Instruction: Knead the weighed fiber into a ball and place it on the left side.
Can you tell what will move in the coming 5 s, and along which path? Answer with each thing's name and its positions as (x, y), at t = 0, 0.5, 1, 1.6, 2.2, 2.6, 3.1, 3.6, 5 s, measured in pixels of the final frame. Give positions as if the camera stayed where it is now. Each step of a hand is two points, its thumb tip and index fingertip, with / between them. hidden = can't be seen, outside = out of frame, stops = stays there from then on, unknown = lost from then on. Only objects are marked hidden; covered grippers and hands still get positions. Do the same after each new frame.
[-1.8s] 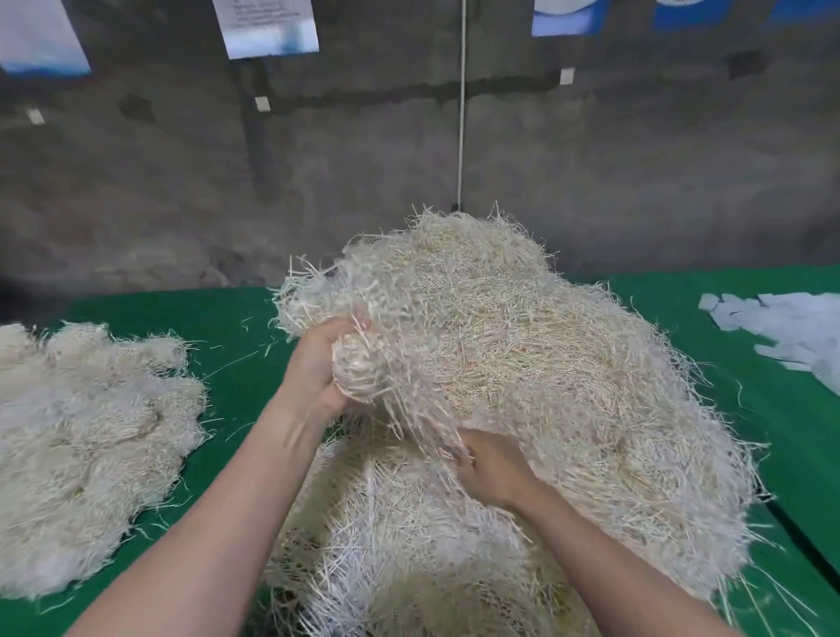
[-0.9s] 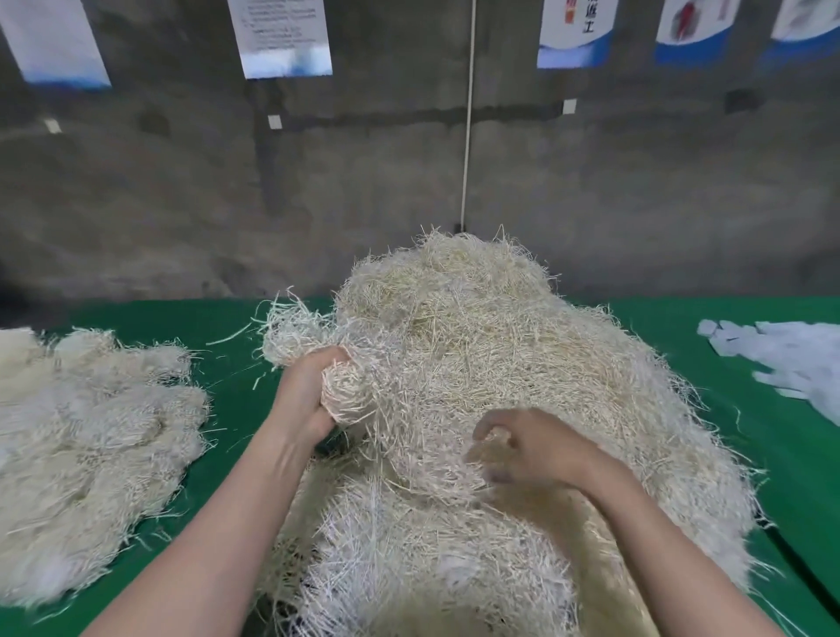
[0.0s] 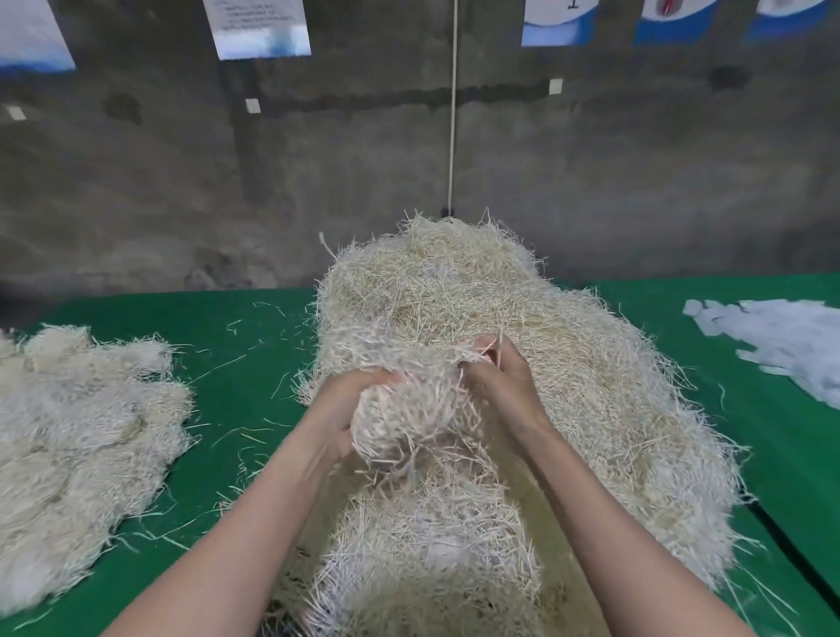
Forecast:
clump of pale shredded fiber: (398, 401) (368, 384) (317, 372) (299, 370) (287, 363) (381, 387) (330, 350) (327, 329) (332, 332)
left hand: (412, 378)/(399, 375) (364, 358)/(358, 352) (316, 344)/(315, 343) (302, 348)/(300, 349) (292, 322)/(309, 323) (362, 413)/(364, 416) (317, 383)/(319, 383) (320, 305)/(338, 306) (330, 330)/(325, 332)
right hand: (453, 370)/(458, 355) (471, 486)/(479, 494) (485, 473)/(494, 477) (482, 455)/(496, 441) (425, 458)/(433, 451) (441, 401)/(444, 375) (449, 439)/(464, 399) (454, 437)/(439, 454) (416, 308)/(436, 265)

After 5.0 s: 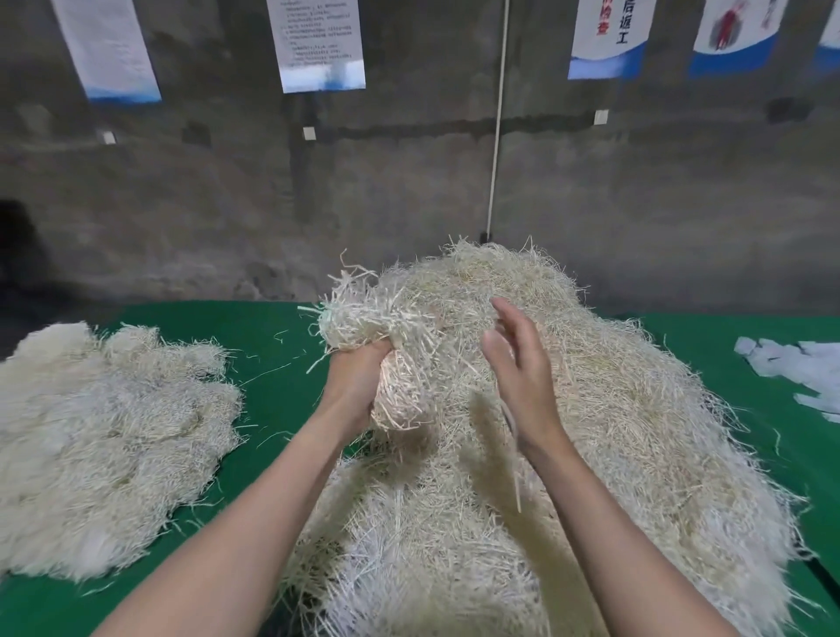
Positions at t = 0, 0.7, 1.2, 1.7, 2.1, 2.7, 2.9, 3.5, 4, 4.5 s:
clump of pale shredded fiber: (387, 344) (338, 456) (253, 574) outside outside outside outside outside outside outside
left hand: (386, 342)/(379, 343) (356, 457)/(361, 431) (222, 481)/(276, 483) outside (194, 583)/(265, 560) (202, 620)/(238, 599) outside outside outside outside/(104, 617)
right hand: (473, 327)/(491, 289) (326, 416)/(340, 418) (252, 505)/(341, 483) outside/(324, 624) outside/(285, 596) outside outside outside outside outside

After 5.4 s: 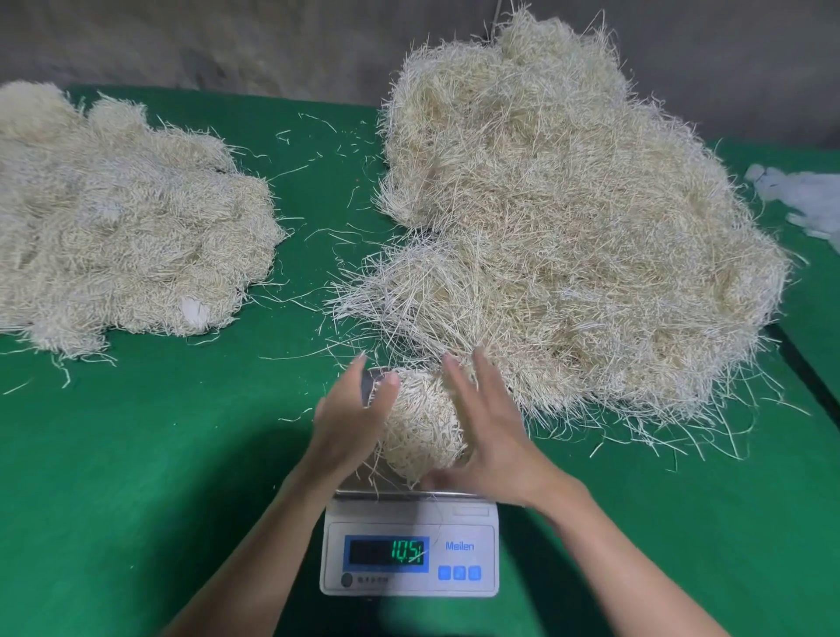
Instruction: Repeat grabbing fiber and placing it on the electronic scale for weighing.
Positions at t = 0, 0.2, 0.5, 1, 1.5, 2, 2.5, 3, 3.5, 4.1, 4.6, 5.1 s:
clump of pale shredded fiber: (420, 424) (425, 419) (405, 319) (455, 310) (476, 274) (461, 290) (459, 288) (483, 294) (477, 302) (476, 283) (474, 289) (489, 290)
left hand: (401, 379)/(373, 352) (417, 377)/(428, 386) (390, 267)/(427, 287) (430, 262)/(449, 274) (492, 248)/(436, 229) (431, 249)/(454, 266) (426, 235)/(424, 241) (457, 254)/(474, 270) (467, 241)/(451, 244) (439, 244)/(452, 274) (437, 239)/(428, 270) (469, 248)/(459, 270)
right hand: (414, 485)/(446, 352) (435, 444)/(411, 362) (382, 371)/(400, 266) (424, 229)/(450, 186) (503, 235)/(480, 260) (470, 235)/(468, 286) (454, 238)/(439, 235) (484, 240)/(474, 266) (499, 214)/(476, 213) (484, 216)/(482, 258) (495, 247)/(480, 254) (476, 219)/(507, 171)

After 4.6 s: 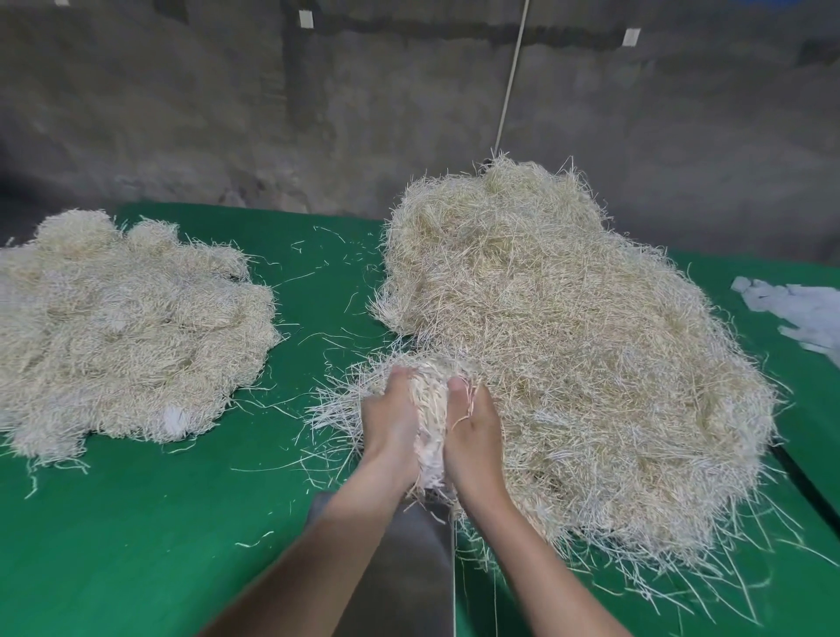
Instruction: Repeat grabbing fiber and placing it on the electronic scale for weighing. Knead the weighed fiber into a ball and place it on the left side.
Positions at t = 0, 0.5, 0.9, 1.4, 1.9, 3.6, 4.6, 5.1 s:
clump of pale shredded fiber: (429, 420) (439, 425) (437, 408) (433, 427) (416, 415) hidden (68, 324) hidden
left hand: (401, 364)/(397, 389) (430, 374)/(426, 391) (384, 344)/(405, 356) (424, 361)/(450, 389) (378, 379)/(385, 398) unknown
right hand: (450, 379)/(441, 380) (424, 358)/(458, 311) (475, 367)/(466, 372) (440, 362)/(445, 350) (435, 378)/(445, 379) unknown

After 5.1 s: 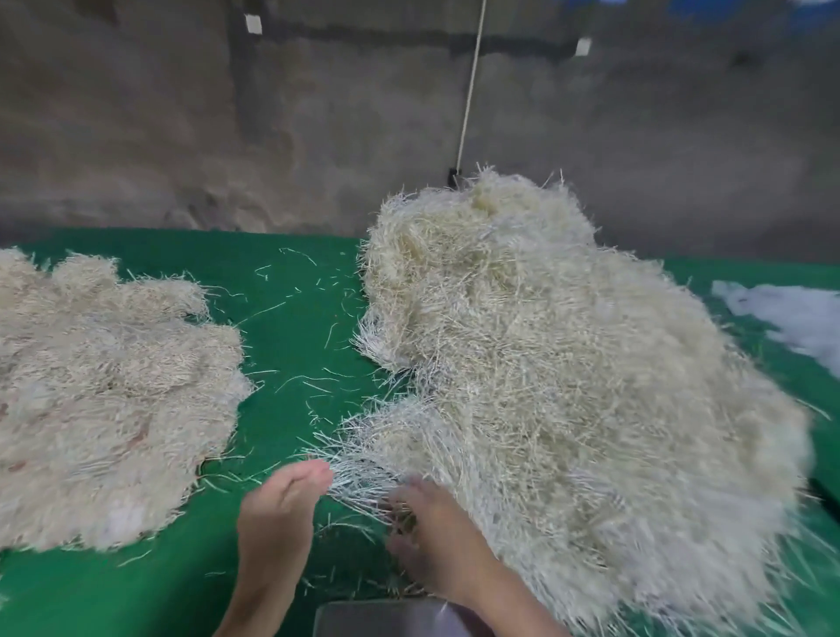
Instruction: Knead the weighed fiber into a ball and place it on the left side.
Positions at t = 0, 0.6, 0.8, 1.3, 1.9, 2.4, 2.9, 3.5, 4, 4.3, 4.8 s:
bunch of long pale fiber strands: hidden (500, 478) (459, 461) (479, 392) (526, 364) (500, 333) (537, 327) (547, 308) (533, 335) (521, 301) (504, 255)
left hand: (318, 479)/(334, 469) (538, 513)/(476, 433) (470, 481)/(447, 463) (492, 359)/(489, 357) (531, 396)/(516, 374) (505, 317)/(485, 309) (583, 325)/(517, 309) (578, 270)/(540, 271) (495, 322)/(507, 327) (481, 300)/(487, 306) (530, 269)/(480, 247)
right hand: (383, 533)/(379, 492) (544, 462)/(517, 425) (558, 443)/(534, 406) (514, 458)/(509, 433) (541, 392)/(551, 385) (531, 397)/(539, 358) (538, 362)/(550, 364) (549, 404)/(536, 409) (565, 394)/(553, 361) (563, 408)/(568, 364) (536, 429)/(528, 424)

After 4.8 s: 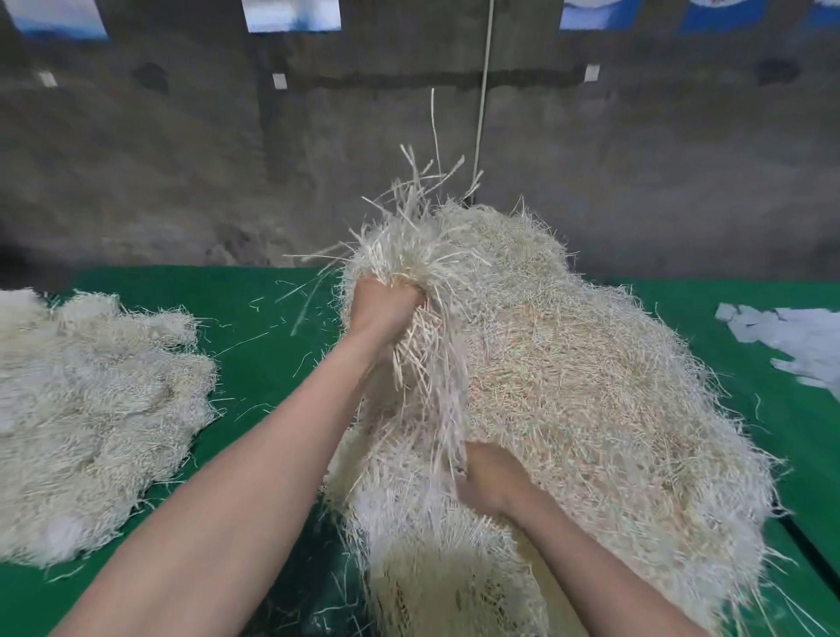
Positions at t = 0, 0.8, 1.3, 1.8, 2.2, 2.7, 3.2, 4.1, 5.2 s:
bunch of long pale fiber strands: (413, 289) (458, 325) (473, 356) (423, 342) (399, 326) (400, 290) (405, 283) (393, 357) (402, 279)
left hand: (425, 303)/(389, 282) (460, 339)/(455, 339) (513, 387)/(485, 269) (435, 340)/(437, 335) (403, 302)/(408, 302) (409, 267)/(418, 267) (429, 262)/(433, 259) (401, 346)/(407, 342) (385, 253)/(413, 259)
right hand: (456, 468)/(455, 462) (434, 320)/(468, 304) (454, 380)/(469, 321) (446, 355)/(478, 313) (489, 410)/(487, 405) (422, 417)/(406, 397) (391, 405)/(397, 349) (455, 413)/(458, 425) (420, 406)/(413, 403)

